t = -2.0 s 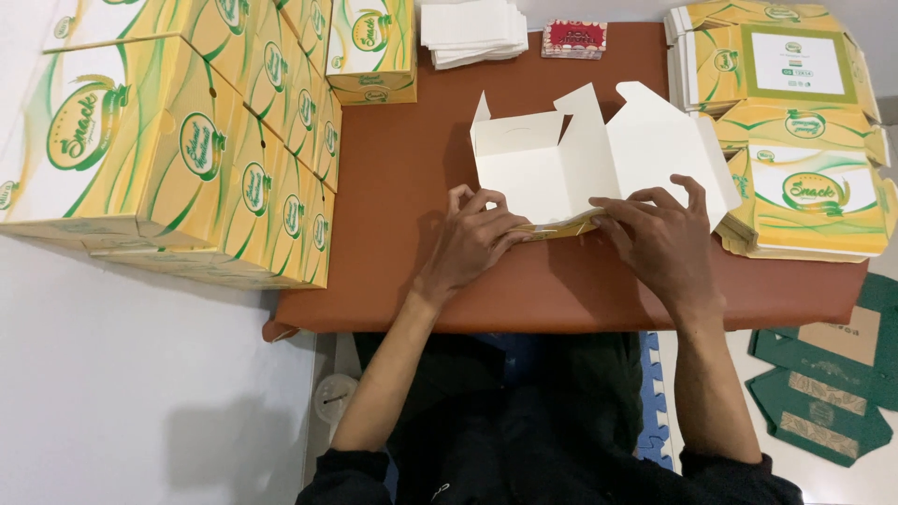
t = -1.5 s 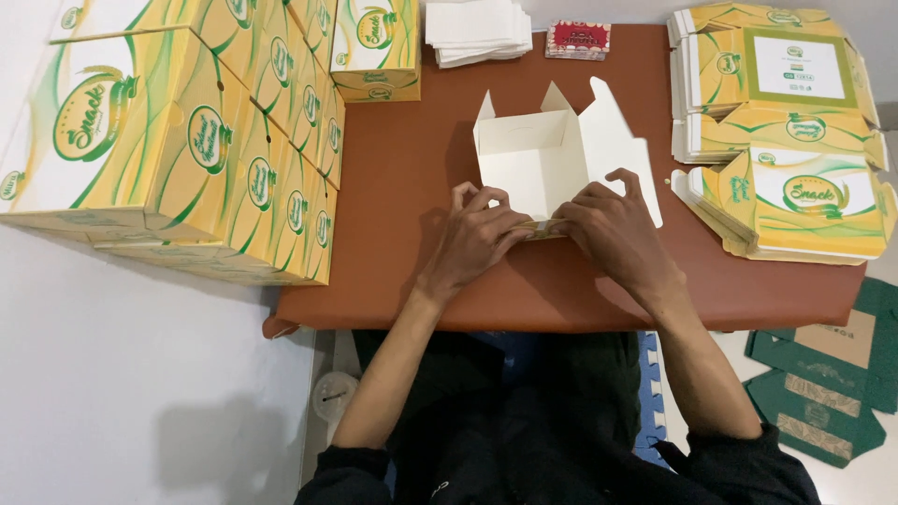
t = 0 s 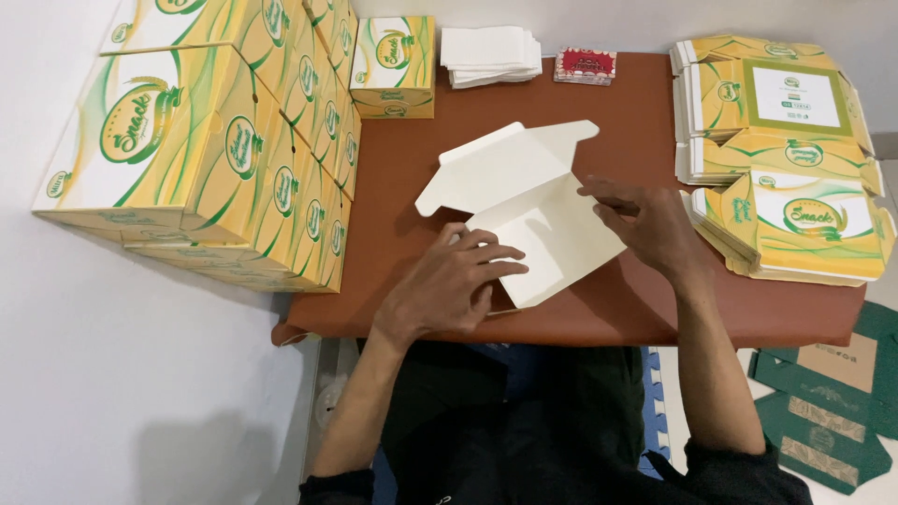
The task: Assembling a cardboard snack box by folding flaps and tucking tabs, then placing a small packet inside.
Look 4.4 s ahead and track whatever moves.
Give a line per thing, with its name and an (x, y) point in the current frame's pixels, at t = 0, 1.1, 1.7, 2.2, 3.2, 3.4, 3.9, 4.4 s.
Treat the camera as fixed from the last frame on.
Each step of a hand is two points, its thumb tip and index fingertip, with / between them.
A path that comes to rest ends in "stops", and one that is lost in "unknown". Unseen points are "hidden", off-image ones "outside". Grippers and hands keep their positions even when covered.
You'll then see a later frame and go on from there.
yellow cardboard snack box: (530, 224) (532, 190) (527, 188) (528, 186) (529, 188) (528, 188) (547, 199) (541, 195)
left hand: (487, 286)/(521, 275) (519, 236)/(535, 208) (536, 238)/(540, 202) (503, 243)/(506, 240) (521, 241)/(550, 221) (520, 243)/(545, 237) (480, 224)/(508, 227) (455, 117)/(477, 98)
right hand: (598, 211)/(587, 192) (588, 229)/(595, 239) (570, 237)/(574, 231) (556, 243)/(570, 235) (561, 238)/(565, 212) (585, 180)/(580, 155) (606, 196)/(609, 186) (616, 86)/(612, 54)

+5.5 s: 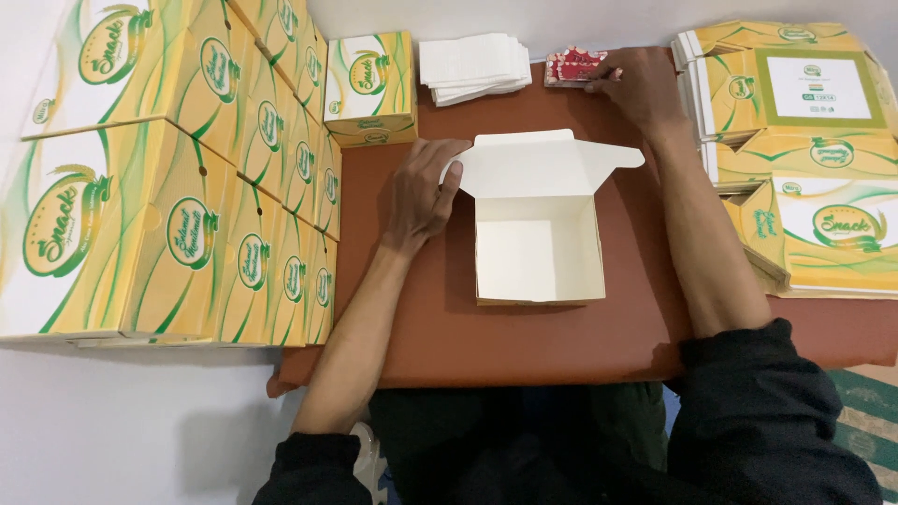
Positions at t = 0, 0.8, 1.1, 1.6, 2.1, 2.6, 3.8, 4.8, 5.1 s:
yellow cardboard snack box: (537, 231) (535, 230) (538, 233) (531, 235) (523, 245) (535, 236) (520, 227) (515, 228) (533, 226)
small red packet: (579, 63) (514, 253) (495, 254) stops
white paper napkin: (470, 59) (470, 59) (470, 59) (470, 59) (473, 64) (453, 46) (479, 216) (508, 293) (507, 247)
left hand: (457, 165)/(469, 147) (452, 163)/(466, 153) (450, 171)/(457, 155) (441, 169)/(447, 167) (445, 169)/(448, 169) (450, 169)/(452, 168) (435, 162)/(445, 162) (432, 166)/(440, 145) (435, 169)/(419, 129)
right hand: (592, 85)/(592, 73) (533, 255)/(520, 248) (548, 107)/(544, 87) (462, 103)/(436, 65) (434, 73)/(450, 63) (465, 39)/(466, 37) (497, 251)/(508, 241) (542, 247)/(556, 234) (565, 186)/(567, 169)

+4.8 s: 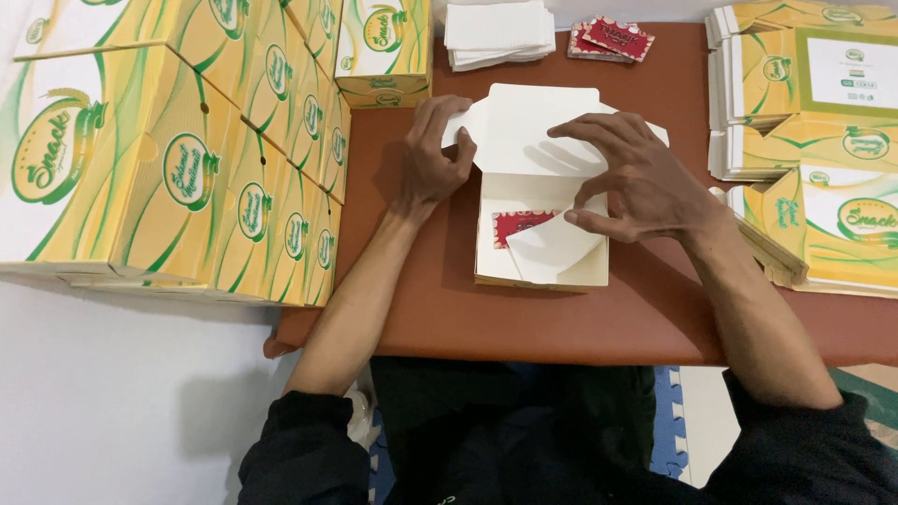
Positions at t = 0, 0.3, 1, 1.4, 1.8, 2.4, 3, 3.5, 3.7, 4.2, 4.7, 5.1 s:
yellow cardboard snack box: (542, 199) (560, 198) (542, 173) (548, 163) (559, 159) (542, 158) (547, 153) (536, 156) (533, 156) (534, 155) (540, 153) (541, 153)
white paper napkin: (556, 245) (577, 193) stops
left hand: (462, 127)/(473, 105) (464, 131)/(452, 86) (460, 112)/(441, 76) (472, 115)/(447, 83) (482, 115)/(485, 83) (488, 122)/(496, 78) (499, 150)/(504, 117) (478, 121)/(496, 81) (470, 119)/(488, 75) (485, 134)/(496, 99) (498, 156)/(498, 115) (489, 145)/(500, 102)
right hand: (571, 218)/(584, 208) (602, 156)/(604, 139) (589, 192)/(627, 77) (637, 116)/(669, 66) (618, 122)/(636, 93) (609, 131)/(611, 98) (599, 144)/(602, 116) (590, 149)/(593, 115) (594, 147)/(590, 111) (594, 148)/(592, 113) (590, 151)/(596, 116) (599, 136)/(607, 93)

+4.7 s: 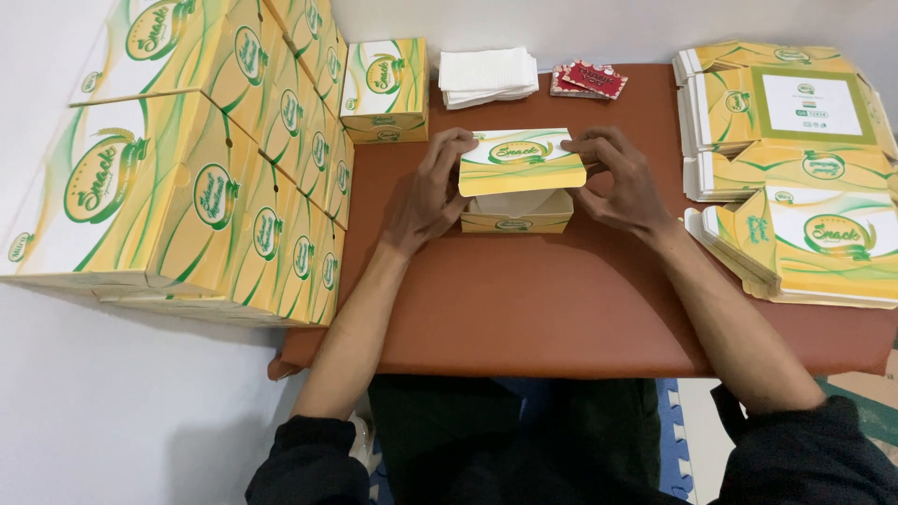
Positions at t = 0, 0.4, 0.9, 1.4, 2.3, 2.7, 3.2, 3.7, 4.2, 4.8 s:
left hand: (481, 182)/(479, 146) (472, 173)/(480, 135) (480, 199)/(487, 143) (477, 171)/(479, 136) (485, 185)/(481, 152) (477, 185)/(484, 144) (480, 198)/(496, 160) (479, 195)/(498, 169) (489, 204)/(503, 174) (493, 205)/(506, 189)
right hand: (564, 175)/(566, 144) (570, 161)/(574, 124) (571, 185)/(576, 151) (573, 179)/(564, 138) (571, 173)/(569, 134) (578, 172)/(568, 141) (575, 202)/(556, 154) (561, 198)/(550, 165) (549, 207)/(541, 179) (539, 206)/(534, 194)

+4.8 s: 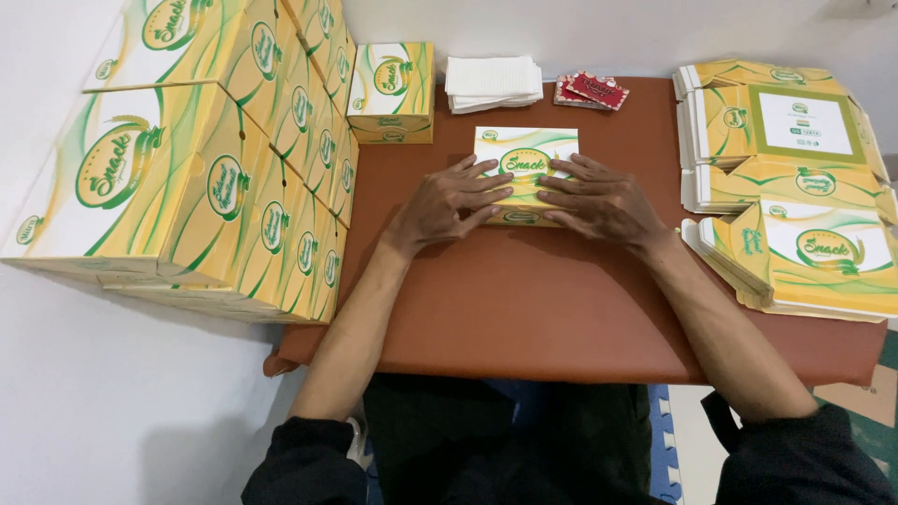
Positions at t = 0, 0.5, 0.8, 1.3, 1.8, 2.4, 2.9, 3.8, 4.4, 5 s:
yellow cardboard snack box: (526, 173) (532, 171) (539, 160) (536, 163) (405, 82) (409, 74) (395, 68) (395, 70) (392, 68) (400, 66)
left hand: (500, 208)/(513, 193) (491, 232)/(489, 139) (502, 234)/(490, 140) (507, 227)/(497, 138) (447, 139)/(371, 93) (496, 188)/(506, 145) (468, 148)/(434, 92) (459, 153)/(460, 125) (412, 130)/(433, 121) (430, 135)/(442, 129)
right hand: (545, 210)/(541, 199) (556, 198)/(549, 189) (566, 184)/(560, 177) (581, 187)/(564, 181) (591, 172)/(576, 144) (587, 177)/(566, 149) (587, 188)/(580, 145) (590, 183)/(579, 161) (588, 187)/(579, 173) (583, 188)/(575, 177)

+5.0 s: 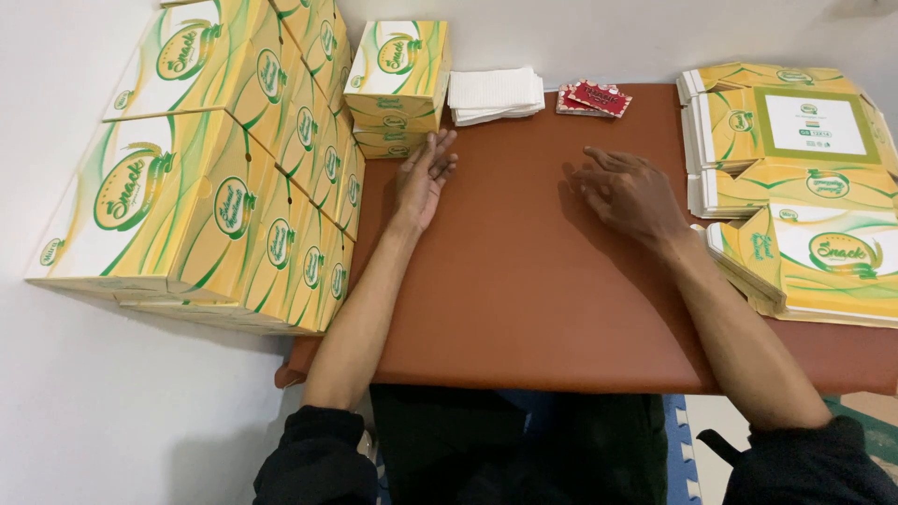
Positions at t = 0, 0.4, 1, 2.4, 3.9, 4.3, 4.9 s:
flat unfolded box blank: (805, 185) (805, 185) (805, 185) (800, 189) hidden (699, 161) (548, 243)
left hand: (429, 138)/(442, 131) (416, 136)/(444, 117) (401, 134)/(428, 125) (461, 150)/(483, 158) (463, 155)/(481, 160) (452, 151)/(482, 137) (473, 182)/(459, 125)
right hand: (584, 189)/(576, 178) (581, 190)/(574, 180) (579, 193)/(570, 182) (689, 164)/(719, 137) unknown

